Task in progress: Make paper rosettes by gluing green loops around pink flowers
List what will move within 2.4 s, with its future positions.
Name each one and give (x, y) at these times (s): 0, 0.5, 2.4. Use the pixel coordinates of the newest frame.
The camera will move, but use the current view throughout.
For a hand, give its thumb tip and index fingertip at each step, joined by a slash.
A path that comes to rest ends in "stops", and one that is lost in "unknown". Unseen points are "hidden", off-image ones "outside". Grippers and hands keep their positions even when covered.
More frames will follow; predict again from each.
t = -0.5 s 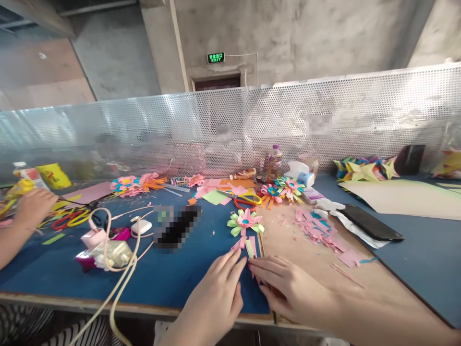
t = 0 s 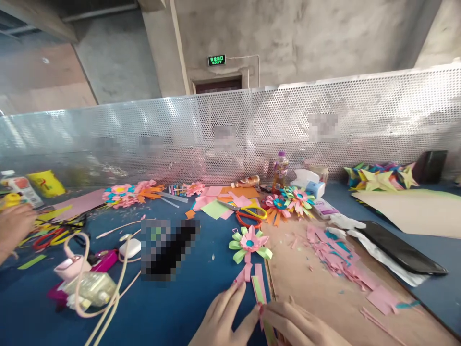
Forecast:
left hand: (236, 321)/(260, 303) (232, 322)/(262, 305) (229, 309)/(251, 279)

